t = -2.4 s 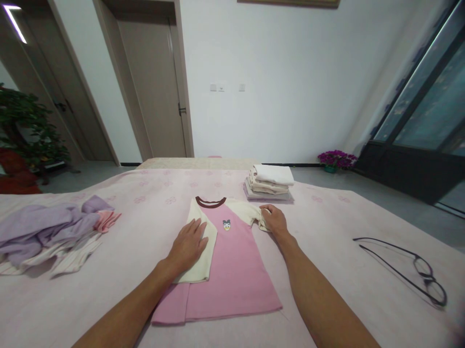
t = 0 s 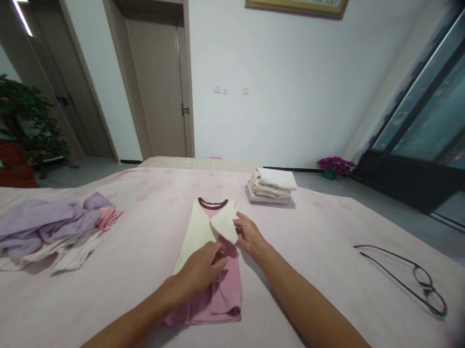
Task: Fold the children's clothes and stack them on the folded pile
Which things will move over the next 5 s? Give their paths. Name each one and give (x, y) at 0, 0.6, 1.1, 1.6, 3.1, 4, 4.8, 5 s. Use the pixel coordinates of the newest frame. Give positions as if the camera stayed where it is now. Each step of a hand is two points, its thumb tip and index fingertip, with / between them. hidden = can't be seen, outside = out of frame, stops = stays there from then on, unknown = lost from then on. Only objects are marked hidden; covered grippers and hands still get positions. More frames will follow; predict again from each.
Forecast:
left hand: (226, 259)/(227, 258) (219, 234)/(217, 227) (210, 230)/(210, 224) (209, 248)/(214, 234) (219, 258)/(214, 266) (203, 298)/(205, 304) (204, 262)/(210, 259) (203, 259)/(209, 259)
right hand: (231, 224)/(236, 213) (222, 227)/(219, 225) (231, 220)/(231, 213) unknown

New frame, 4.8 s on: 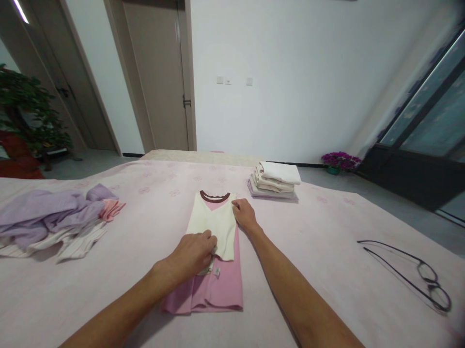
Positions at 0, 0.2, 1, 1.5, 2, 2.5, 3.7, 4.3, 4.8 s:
left hand: (206, 253)/(212, 251) (205, 250)/(211, 250) (202, 258)/(211, 255) (203, 260)/(212, 256) (205, 261)/(212, 257) (222, 241)/(221, 246) (226, 262)/(227, 240) (211, 256)/(220, 255) (219, 237)/(223, 231)

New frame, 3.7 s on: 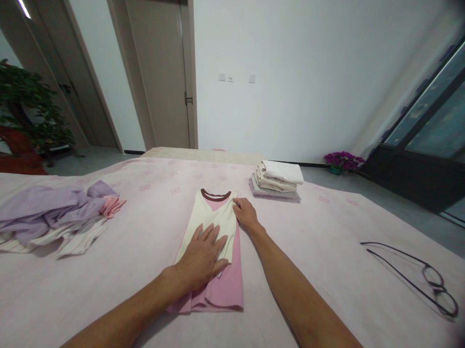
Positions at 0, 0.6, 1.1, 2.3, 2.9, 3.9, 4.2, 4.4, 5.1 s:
left hand: (226, 262)/(228, 239) (211, 256)/(221, 254) (219, 236)/(224, 230) (205, 233)/(211, 223) (206, 234)/(209, 229) (205, 233)/(206, 227) (201, 229)/(203, 226) (199, 228)/(201, 225) (189, 242)/(196, 241)

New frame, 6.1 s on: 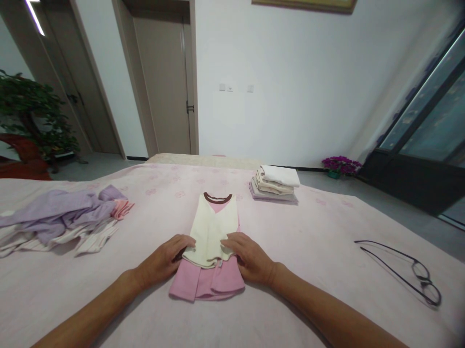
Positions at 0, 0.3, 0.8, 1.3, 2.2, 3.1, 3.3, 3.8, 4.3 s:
pink and cream child's shirt: (213, 245) (214, 238) (215, 231) (215, 233) (217, 250) (215, 225) (214, 226) (214, 225) (220, 220)
left hand: (188, 255)/(196, 249) (186, 251)/(190, 253) (195, 231)/(195, 226) (190, 257)/(199, 241) (187, 275)/(202, 258) (197, 219)/(193, 211) (196, 220)/(189, 210) (199, 222)/(190, 227) (207, 215)/(203, 215)
right hand: (233, 261)/(221, 245) (234, 255)/(228, 251) (239, 237)/(237, 221) (239, 259)/(229, 243) (250, 278)/(234, 261) (238, 218)/(237, 211) (239, 218)/(238, 204) (230, 224)/(231, 213) (230, 225)/(233, 204)

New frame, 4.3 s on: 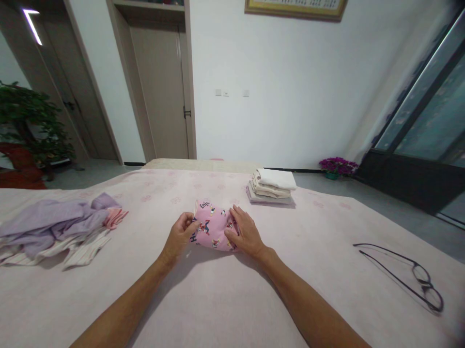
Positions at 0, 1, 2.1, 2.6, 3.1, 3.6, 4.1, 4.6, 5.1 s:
pink and cream child's shirt: (214, 227) (278, 157) (279, 175) stops
lilac child's pants: (58, 220) (58, 220) (58, 220) (58, 220) (57, 219) (92, 218) (186, 238) (195, 239) (230, 223)
white striped garment: (86, 248) (86, 248) (86, 248) (86, 248) (86, 248) (86, 248) (86, 248) (98, 242) (98, 244)
left hand: (201, 222)/(197, 223) (199, 227)/(198, 223) (198, 229)/(201, 225) (149, 220)/(151, 211) (87, 228)/(84, 227) (169, 208)/(171, 207) (205, 234)/(210, 233) (164, 225)/(163, 219) (162, 230)/(164, 226)
right hand: (226, 231)/(229, 209) (286, 160)/(284, 154) (258, 205)/(257, 201) (243, 229)/(237, 224) (243, 229)/(237, 224) (242, 225)/(237, 222) (235, 228)/(231, 223) (240, 232)/(235, 230) (292, 218)/(294, 215)

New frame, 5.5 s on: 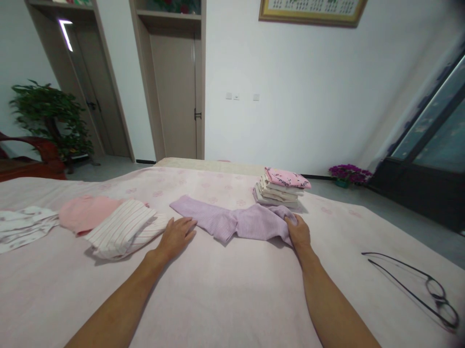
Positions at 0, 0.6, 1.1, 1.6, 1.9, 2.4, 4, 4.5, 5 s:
lilac child's pants: (234, 221) (235, 222) (235, 221) (236, 222) (236, 222) (240, 224) (238, 246) (237, 245) (247, 236)
white striped garment: (127, 230) (88, 238) (94, 237) stops
left hand: (193, 231)/(197, 223) (136, 225)/(142, 217) (192, 225)/(196, 214) (196, 221)/(198, 220) (195, 219)/(196, 219) (189, 226)/(191, 229) (166, 209)/(159, 209) (164, 213)/(161, 212) (189, 217)/(191, 211)
right hand: (287, 217)/(289, 215) (285, 215)/(284, 217) (282, 217)/(281, 219) (283, 221)/(280, 218) (285, 219)/(282, 219) (289, 223)/(283, 218) (277, 231)/(271, 229) (268, 232)/(260, 226) (282, 218)/(278, 215)

